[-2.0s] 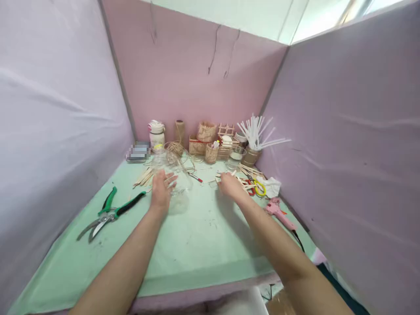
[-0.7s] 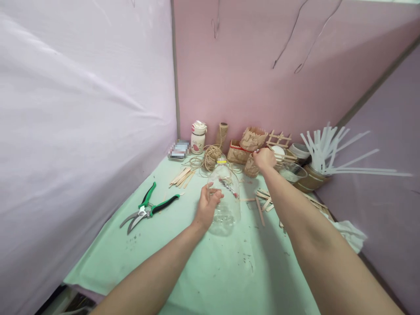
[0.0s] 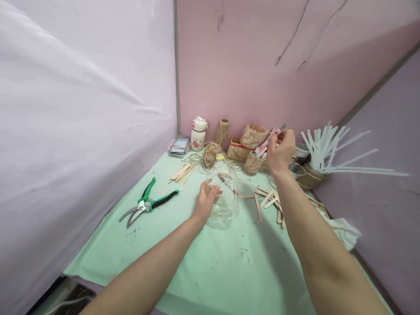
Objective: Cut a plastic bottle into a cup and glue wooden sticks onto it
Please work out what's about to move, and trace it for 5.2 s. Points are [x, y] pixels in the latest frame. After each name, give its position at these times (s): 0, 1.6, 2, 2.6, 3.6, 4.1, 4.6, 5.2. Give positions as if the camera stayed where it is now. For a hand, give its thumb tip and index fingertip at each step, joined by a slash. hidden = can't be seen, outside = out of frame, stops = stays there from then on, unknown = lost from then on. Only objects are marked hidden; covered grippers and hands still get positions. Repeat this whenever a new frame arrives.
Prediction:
clear plastic bottle with yellow cap: [222, 194] [221, 224] [221, 224] [221, 224] [223, 219] [230, 214] [228, 203] [228, 204]
pink utility knife: [271, 139] [325, 225] [315, 221] [292, 214] [252, 216] [254, 222] [249, 228] [245, 236]
flat wooden craft stick: [258, 207] [258, 207] [260, 210] [264, 200] hidden hidden hidden hidden
left hand: [217, 184]/[213, 180] [262, 202]/[267, 204] [260, 201]/[265, 202] [267, 192]/[265, 197] [226, 200]/[229, 195] [232, 208]/[223, 187] [228, 232]/[213, 188] [231, 232]/[219, 194]
right hand: [276, 134]/[274, 133] [319, 209]/[317, 210] [307, 207]/[305, 209] [283, 203]/[277, 203] [239, 211]/[243, 208] [235, 218]/[241, 202] [230, 229]/[246, 198] [232, 227]/[230, 229]

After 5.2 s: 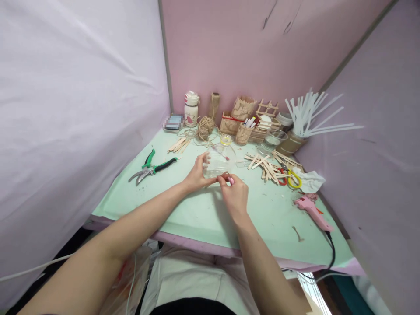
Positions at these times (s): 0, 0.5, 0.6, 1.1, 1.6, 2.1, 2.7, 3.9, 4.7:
pink utility knife: [231, 181] [232, 181] [229, 183] [227, 184] [236, 177] [226, 188] [222, 185] [229, 180] [225, 180]
flat wooden craft stick: hidden hidden hidden [218, 176] [214, 177] [214, 176] [215, 176] [209, 174] [212, 177]
right hand: [221, 176]/[220, 179] [222, 177]/[220, 180] [221, 178]/[219, 181] [222, 180]/[218, 182] [235, 183]/[234, 176] [225, 187]/[218, 186] [221, 189]/[214, 187] [238, 189]/[228, 182] [232, 187]/[225, 181]

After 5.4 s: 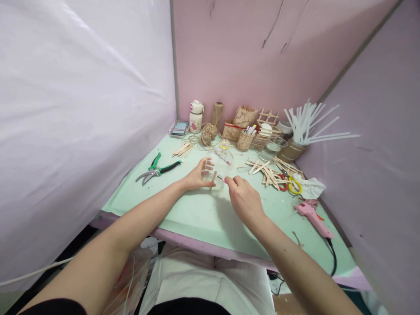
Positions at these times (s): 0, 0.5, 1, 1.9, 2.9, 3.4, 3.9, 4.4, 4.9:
pink utility knife: [225, 180] [226, 181] [226, 180] [226, 179] [228, 178] [227, 177] [224, 173] stops
right hand: [232, 187]/[227, 183] [231, 189]/[226, 183] [230, 186]/[226, 180] [230, 185]/[226, 178] [233, 183]/[230, 180] [231, 181]/[229, 178] [229, 178]/[228, 175] [228, 176]/[226, 173] [230, 177]/[228, 172]

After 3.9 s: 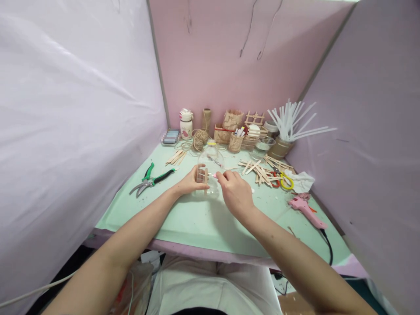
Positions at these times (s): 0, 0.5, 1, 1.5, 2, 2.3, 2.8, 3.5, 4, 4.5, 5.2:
pink utility knife: [216, 177] [215, 175] [217, 176] [217, 177] [217, 177] [220, 176] [226, 176] [218, 178] [222, 179] [229, 179] [224, 181]
right hand: [221, 181]/[220, 179] [220, 179]/[218, 177] [222, 181]/[219, 176] [224, 182]/[221, 178] [221, 182]/[220, 178] [224, 182]/[223, 179] [231, 181]/[231, 180] [225, 182]/[222, 179] [228, 184]/[228, 182] [234, 184]/[232, 181] [230, 185]/[228, 183]

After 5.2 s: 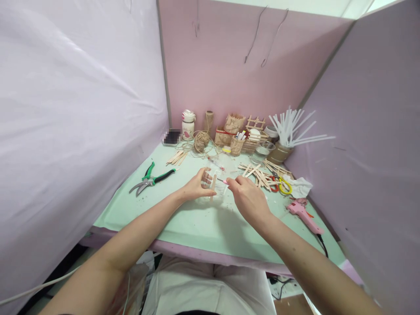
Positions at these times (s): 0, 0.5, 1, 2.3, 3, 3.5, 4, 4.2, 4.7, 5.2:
clear plastic bottle with yellow cap: [215, 178] [215, 178] [215, 178] [209, 189] [207, 188] [210, 185] [212, 181] stops
pink utility knife: [226, 183] [235, 184] [227, 182] [225, 179] [223, 176] [221, 176] [217, 176] [216, 175] [221, 177] [230, 174]
flat wooden craft stick: [213, 186] [212, 186] [213, 185] [205, 179] [197, 176] [192, 174] stops
left hand: [217, 194]/[212, 171] [216, 194]/[212, 171] [217, 194]/[213, 172] [210, 180]/[206, 180] [204, 169]/[202, 163] [213, 198]/[216, 184] [212, 198]/[216, 185] [212, 198]/[216, 185] [212, 197]/[216, 183] [214, 197]/[215, 181]
right hand: [232, 188]/[230, 185] [240, 189]/[238, 186] [233, 187]/[231, 186] [228, 178]/[229, 180] [223, 176]/[228, 178] [221, 177]/[227, 182] [224, 181]/[225, 185] [221, 177]/[222, 180] [223, 178]/[230, 181] [227, 175]/[235, 181]

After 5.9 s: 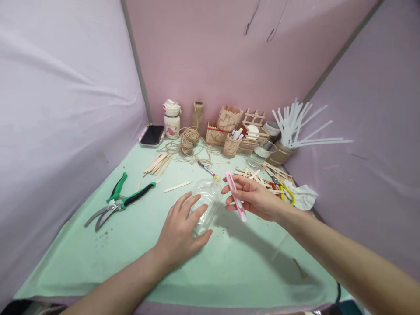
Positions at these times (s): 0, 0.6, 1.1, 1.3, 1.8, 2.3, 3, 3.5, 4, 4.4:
clear plastic bottle with yellow cap: [204, 205] [204, 204] [207, 207] [208, 204] [207, 208] [207, 211] [210, 213] [209, 212] [208, 211] [205, 213]
pink utility knife: [236, 196] [231, 192] [240, 191] [235, 198] [238, 202] [233, 208] [229, 205] [228, 206] [227, 210] [228, 211]
left hand: [206, 228]/[208, 207] [205, 228]/[208, 207] [200, 231]/[210, 215] [200, 229]/[210, 215] [203, 231]/[208, 211] [203, 233]/[211, 212] [208, 236]/[216, 218] [207, 234]/[214, 217] [207, 233]/[213, 216] [208, 220]/[197, 188]
right hand: [230, 190]/[225, 181] [227, 192]/[224, 195] [241, 197]/[233, 190] [247, 206]/[235, 199] [254, 213]/[239, 203] [245, 214]/[238, 219] [254, 217]/[247, 222] [248, 218]/[242, 223] [253, 229]/[237, 221] [252, 230]/[238, 221]

